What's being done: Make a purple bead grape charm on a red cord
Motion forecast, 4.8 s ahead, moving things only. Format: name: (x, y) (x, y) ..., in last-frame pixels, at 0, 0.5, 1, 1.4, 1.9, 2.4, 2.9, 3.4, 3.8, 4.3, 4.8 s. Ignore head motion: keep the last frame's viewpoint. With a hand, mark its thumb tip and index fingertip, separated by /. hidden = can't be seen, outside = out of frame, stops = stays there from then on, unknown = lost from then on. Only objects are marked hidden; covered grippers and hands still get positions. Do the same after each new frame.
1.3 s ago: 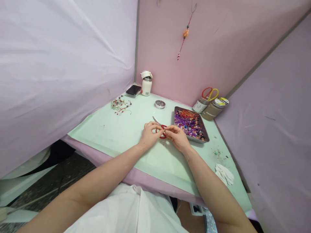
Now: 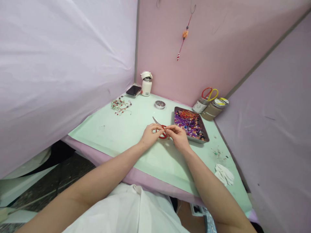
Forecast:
beaded cord charm: (163, 131) (163, 132) (163, 130) (164, 132) (164, 133) (164, 134) (160, 136) (161, 137) (160, 137) (160, 136) (162, 132)
right hand: (166, 130)/(166, 130) (166, 130)/(167, 130) (167, 129)/(168, 131) (167, 129)/(168, 131) (168, 129)/(169, 130) (168, 129)/(169, 130) (179, 124)/(178, 125) (178, 125)/(177, 127) (178, 129)/(177, 130) (173, 125)/(171, 126) (168, 127)/(168, 128)

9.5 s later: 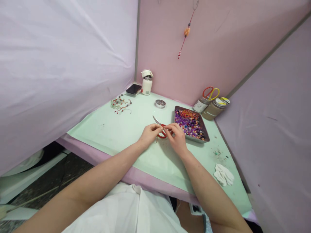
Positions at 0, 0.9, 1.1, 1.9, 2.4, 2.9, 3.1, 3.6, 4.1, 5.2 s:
left hand: (164, 128)/(164, 130) (164, 128)/(164, 130) (164, 128)/(164, 130) (159, 135)/(162, 133) (162, 132)/(164, 134) (161, 129)/(162, 129) (162, 129)/(164, 131) (166, 134)/(167, 134) (165, 132)/(166, 129) (164, 131)/(160, 127)
right hand: (165, 130)/(164, 129) (166, 129)/(164, 129) (166, 129)/(166, 131) (179, 125)/(177, 126) (179, 125)/(178, 126) (176, 124)/(176, 128) (169, 127)/(168, 125) (169, 128)/(167, 129) (167, 129)/(166, 128) (172, 127)/(170, 130)

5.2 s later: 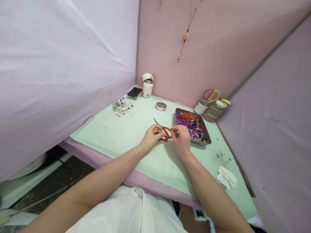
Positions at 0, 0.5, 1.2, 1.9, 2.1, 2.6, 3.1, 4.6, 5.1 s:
left hand: (165, 133)/(162, 130) (167, 134)/(163, 132) (166, 133)/(166, 131) (165, 132)/(165, 133) (163, 135)/(166, 135) (161, 138)/(167, 138) (163, 133)/(165, 134) (166, 130)/(164, 134) (166, 132)/(165, 132)
right hand: (173, 129)/(171, 132) (174, 130)/(172, 133) (167, 131)/(167, 132) (168, 129)/(168, 132) (165, 132)/(166, 130) (162, 134)/(160, 134) (167, 131)/(166, 133) (165, 132)/(165, 130) (166, 132)/(169, 134)

